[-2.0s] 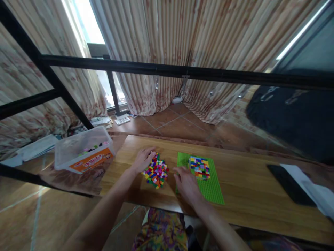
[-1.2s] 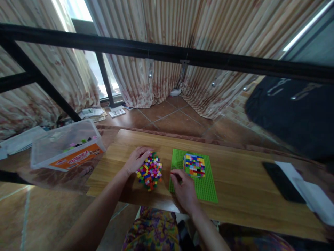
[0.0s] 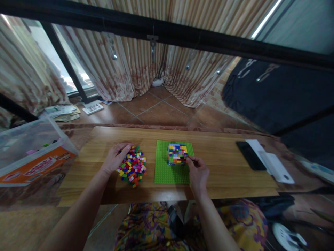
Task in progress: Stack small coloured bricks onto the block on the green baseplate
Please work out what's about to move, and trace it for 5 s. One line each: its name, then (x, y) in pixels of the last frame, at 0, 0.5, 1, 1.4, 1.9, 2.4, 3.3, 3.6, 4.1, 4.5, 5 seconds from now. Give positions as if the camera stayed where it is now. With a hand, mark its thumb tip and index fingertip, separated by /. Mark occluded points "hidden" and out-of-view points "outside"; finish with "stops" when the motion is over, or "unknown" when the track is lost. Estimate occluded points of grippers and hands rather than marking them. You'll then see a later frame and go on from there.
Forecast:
left hand: (131, 146)/(134, 147) (131, 146)/(134, 147) (131, 146)/(134, 147) (131, 147)/(133, 147) (132, 148)/(133, 147) (132, 148)/(134, 147) (133, 149)/(134, 147) (135, 150)/(135, 148) (136, 153)/(141, 151) (141, 154)/(142, 154) (143, 153)/(144, 154)
right hand: (188, 158)/(189, 159) (187, 157)/(187, 158) (187, 157)/(187, 159) (185, 157)/(186, 160) (186, 157)/(185, 160) (186, 157)/(185, 161) (186, 158)/(184, 160) (202, 160)/(200, 161) (211, 160)/(210, 158) stops

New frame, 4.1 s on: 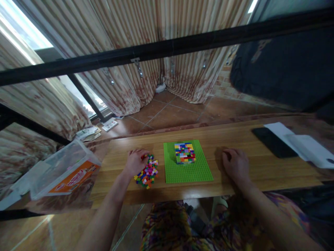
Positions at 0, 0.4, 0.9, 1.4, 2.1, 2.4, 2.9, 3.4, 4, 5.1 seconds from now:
small toy brick: hidden hidden hidden hidden hidden (152, 156) (167, 157) (191, 152) stops
left hand: (147, 157)/(151, 154) (150, 157)/(152, 158) (152, 156)/(153, 157) (152, 157)/(155, 158) (150, 158)/(155, 160) (151, 159)/(156, 160) (167, 157)/(168, 160) (192, 156)/(193, 158) (192, 154)/(192, 154) (192, 157)/(195, 158)

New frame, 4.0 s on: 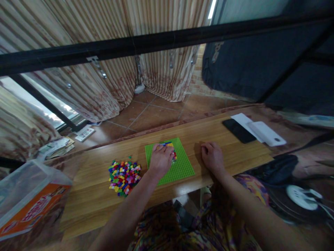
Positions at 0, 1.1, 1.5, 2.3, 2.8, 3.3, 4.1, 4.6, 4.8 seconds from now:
small orange brick: hidden hidden hidden hidden (137, 168) (139, 166) (161, 160) (170, 156) (170, 156)
left hand: (173, 154)/(173, 154) (173, 157)/(176, 157) (162, 162)/(165, 158) (138, 169)/(140, 167) (140, 165)/(141, 166) (139, 167)/(141, 167) (161, 160)/(162, 160) (171, 156)/(173, 158) (172, 154)/(173, 155)

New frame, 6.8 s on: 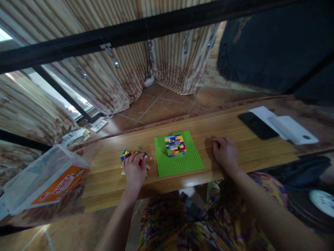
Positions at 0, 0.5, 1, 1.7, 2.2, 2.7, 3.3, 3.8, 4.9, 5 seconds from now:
small pale blue brick: hidden (149, 158) (158, 155) (176, 148) (178, 146) (177, 146) (178, 147) hidden hidden hidden
left hand: (143, 158)/(145, 156) (150, 157)/(152, 159) (158, 156)/(160, 158) (176, 150)/(180, 152) (177, 149)/(180, 147) (177, 148)/(178, 147) (178, 150)/(182, 150) (171, 153)/(175, 147) (146, 159)/(150, 158) (147, 158)/(150, 158)

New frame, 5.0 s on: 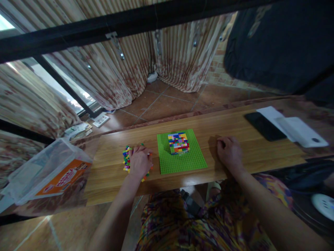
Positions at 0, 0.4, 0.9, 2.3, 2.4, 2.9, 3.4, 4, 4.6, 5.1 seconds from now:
small pink brick: hidden (150, 151) (154, 151) (179, 146) (179, 146) (179, 146) (179, 146) hidden hidden hidden
small toy brick: hidden hidden hidden hidden hidden hidden hidden hidden (149, 149) (166, 149)
left hand: (149, 155)/(152, 155) (150, 152)/(152, 153) (153, 152)/(156, 153) (179, 145)/(181, 146) (179, 145)/(181, 146) (178, 147)/(180, 147) (178, 149)/(182, 147) (153, 148)/(156, 143) (149, 150)/(151, 150) (166, 150)/(169, 150)

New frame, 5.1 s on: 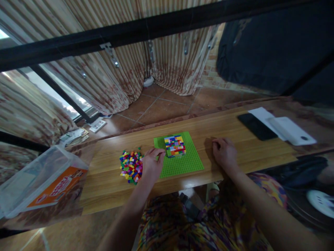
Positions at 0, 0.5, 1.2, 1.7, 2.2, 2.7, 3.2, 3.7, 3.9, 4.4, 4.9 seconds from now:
small toy brick: (163, 152) (174, 150) (173, 150) (175, 150) (174, 150) (173, 151) (174, 148) (174, 148) (175, 148) hidden hidden
left hand: (163, 153)/(166, 153) (174, 150)/(176, 151) (173, 151)/(174, 149) (173, 152)/(177, 150) (174, 153)/(178, 151) (173, 153)/(175, 148) (176, 149)/(174, 144) (176, 148)/(177, 148) (176, 147)/(176, 147) (164, 152)/(166, 147) (146, 169)/(150, 169)

